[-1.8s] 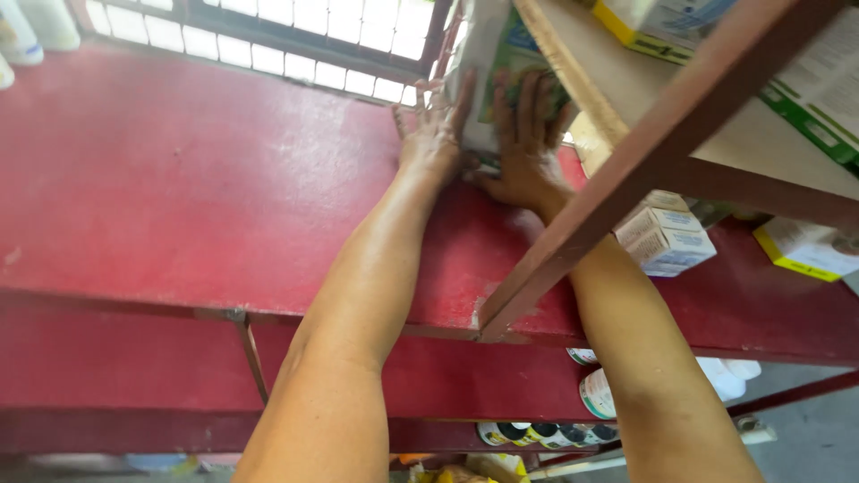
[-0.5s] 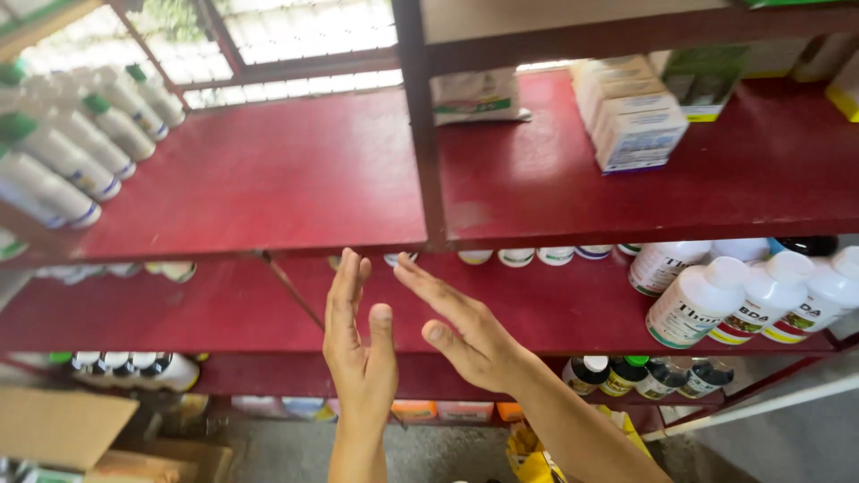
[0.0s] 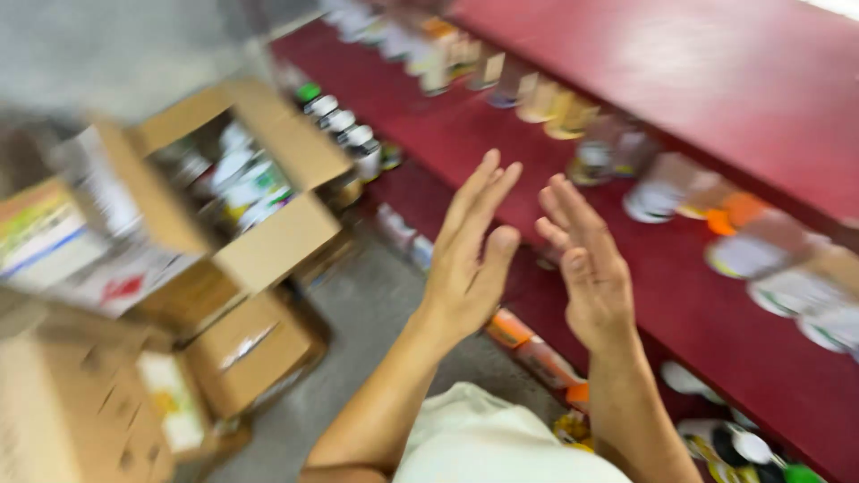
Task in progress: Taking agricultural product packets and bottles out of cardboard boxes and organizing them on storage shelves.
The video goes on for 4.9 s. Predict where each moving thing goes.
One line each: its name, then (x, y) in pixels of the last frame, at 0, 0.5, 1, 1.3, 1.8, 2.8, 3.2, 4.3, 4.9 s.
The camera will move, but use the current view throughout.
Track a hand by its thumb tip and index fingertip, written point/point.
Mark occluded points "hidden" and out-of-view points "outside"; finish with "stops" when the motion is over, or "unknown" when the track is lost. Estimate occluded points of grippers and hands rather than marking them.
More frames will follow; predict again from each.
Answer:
white Z-10 Xtra fungicide pouch: (239, 152) (239, 152) (239, 152) (239, 152) (239, 152) (259, 169) (255, 169) (201, 141) (204, 126)
left hand: (514, 230)/(512, 172) (283, 254)/(275, 219) (288, 168)/(267, 154) (292, 145)/(271, 139) (294, 146)/(276, 146) (262, 207)/(273, 208) (265, 208)/(280, 207) (208, 161)/(228, 142) (192, 154)/(217, 129)
right hand: (576, 253)/(563, 185) (320, 220)/(313, 178) (293, 134)/(283, 120) (292, 119)/(279, 114) (306, 158)/(288, 144) (282, 163)/(292, 176) (278, 168)/(285, 175) (234, 159)/(207, 129) (233, 174)/(205, 124)

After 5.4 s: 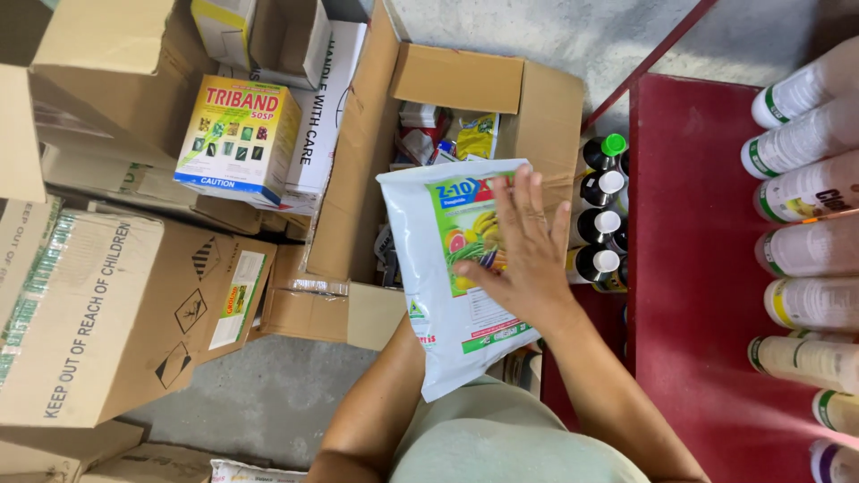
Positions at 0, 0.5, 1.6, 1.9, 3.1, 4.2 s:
white Z-10 Xtra fungicide pouch: (459, 271) (457, 239) (533, 318) (528, 321) outside hidden
left hand: (444, 229)/(484, 197) (442, 216)/(482, 196) (412, 262)/(480, 232) (450, 330)/(458, 234) outside unknown
right hand: (453, 279)/(496, 187) (555, 298)/(522, 270) (555, 343)/(544, 298) (519, 358)/(539, 308) outside outside

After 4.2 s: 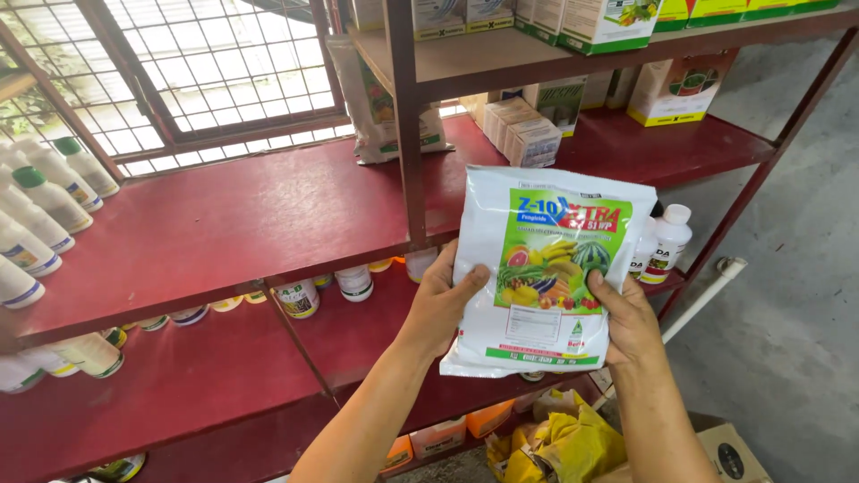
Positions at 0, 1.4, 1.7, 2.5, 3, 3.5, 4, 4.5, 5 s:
white Z-10 Xtra fungicide pouch: (544, 272) (398, 107) (400, 105) (394, 99) (396, 101) (386, 94) (396, 113) stops
left hand: (487, 269)/(488, 243) (372, 105)/(368, 104) (376, 103)/(370, 96) (396, 120)/(364, 105) (385, 121)/(367, 94) (400, 128)/(356, 103) (382, 137)/(363, 103) (383, 287)/(362, 250) (279, 378)/(243, 340)
right hand: (593, 276)/(584, 253) (471, 119)/(468, 110) (443, 126)/(455, 105) (401, 140)/(409, 85) (392, 179)/(390, 105) (394, 166)/(396, 95) (450, 179)/(444, 158) (409, 285)/(413, 233) (291, 371)/(292, 308)

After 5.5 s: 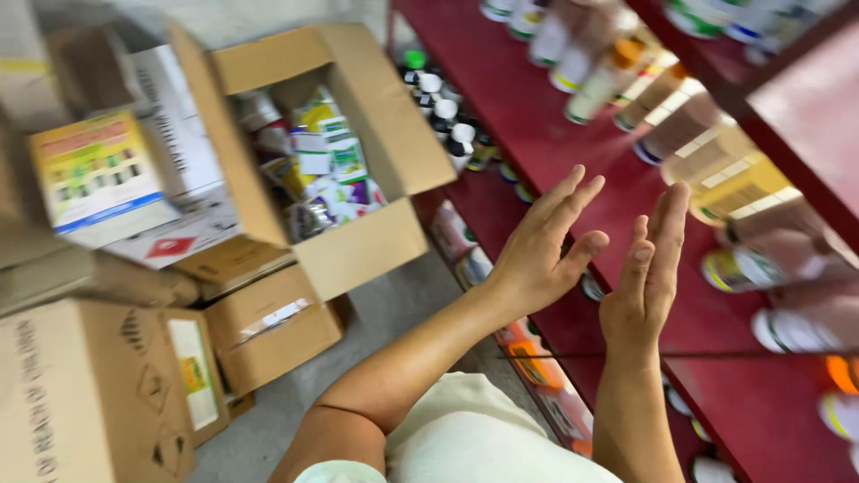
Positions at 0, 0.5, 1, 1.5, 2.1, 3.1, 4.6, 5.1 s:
red Topsin-M fungicide pouch: (272, 138) (272, 138) (272, 138) (272, 138) (269, 125) (337, 107) (520, 158) (826, 266)
left hand: (607, 240)/(596, 175) (365, 171)/(350, 151) (318, 163)/(307, 159) (320, 188)/(309, 191) (317, 193)/(313, 195) (331, 174)/(317, 155) (504, 181)/(504, 144) (740, 272)/(743, 230)
right hand: (648, 246)/(685, 191) (378, 161)/(383, 115) (311, 147)/(309, 124) (302, 170)/(306, 153) (292, 147)/(297, 145) (341, 123)/(348, 100) (564, 164)/(552, 145) (841, 294)/(823, 254)

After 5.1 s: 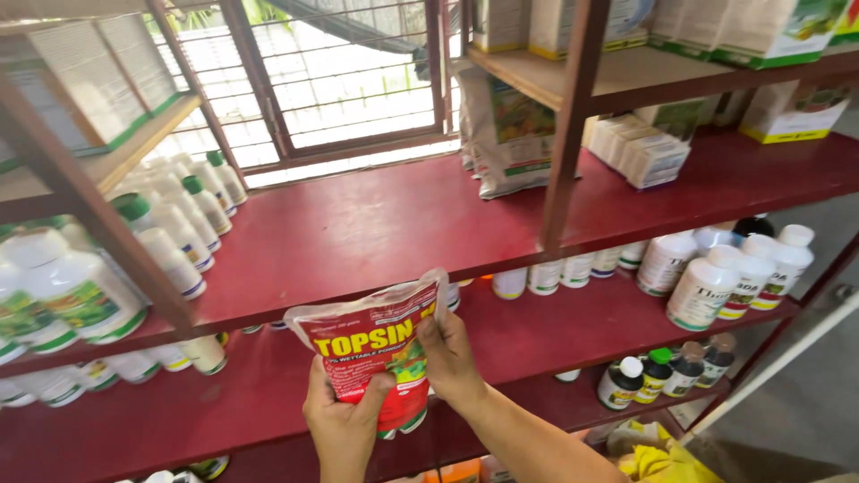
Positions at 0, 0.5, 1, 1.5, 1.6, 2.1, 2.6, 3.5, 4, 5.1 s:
red Topsin-M fungicide pouch: (376, 356) (535, 242) (499, 117) outside outside outside outside outside outside hidden
left hand: (388, 371)/(356, 351) (526, 256)/(491, 235) (488, 121)/(470, 123) outside outside (540, 19)/(506, 19) (531, 75)/(510, 49) (549, 44)/outside (539, 60)/(511, 21) (461, 336)/(441, 315)
right hand: (424, 320)/(397, 308) (574, 231)/(565, 182) (616, 146)/(645, 93) (620, 24)/outside (608, 20)/(606, 2) (581, 68)/(595, 27) (550, 66)/(585, 7) (560, 54)/(563, 28) (554, 60)/(563, 34) (466, 342)/(456, 310)

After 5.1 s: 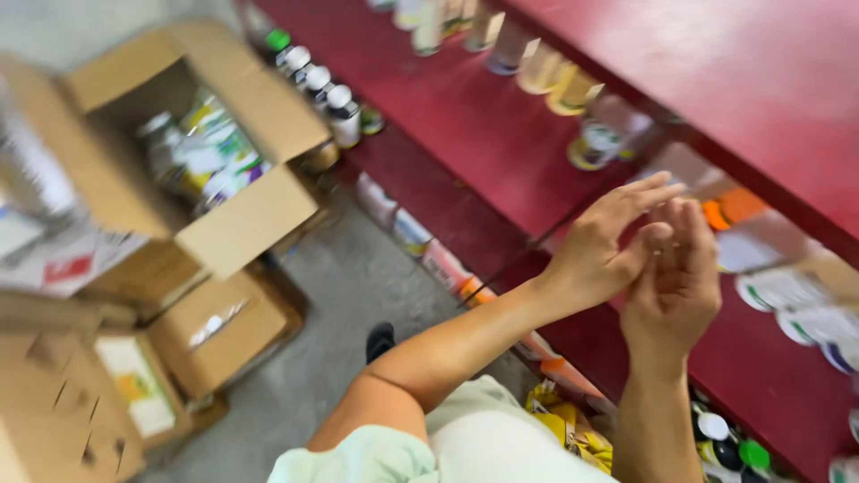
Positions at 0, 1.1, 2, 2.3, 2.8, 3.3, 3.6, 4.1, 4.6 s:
yellow Trac pouch: hidden (35, 167) (182, 182) (204, 202) (213, 206) (171, 108) (117, 43) (99, 94) (149, 140)
left hand: (657, 231)/(669, 192) (207, 154)/(190, 127) (213, 196)/(207, 201) (223, 211)/(202, 221) (224, 208)/(227, 218) (184, 120)/(182, 121) (106, 63)/(70, 52) (60, 74)/(78, 74) (132, 69)/(156, 75)
right hand: (651, 242)/(687, 206) (206, 157)/(202, 117) (212, 196)/(196, 177) (217, 201)/(199, 183) (222, 193)/(213, 173) (205, 168)/(202, 161) (173, 111)/(167, 100) (158, 141)/(137, 121) (179, 122)/(189, 106)

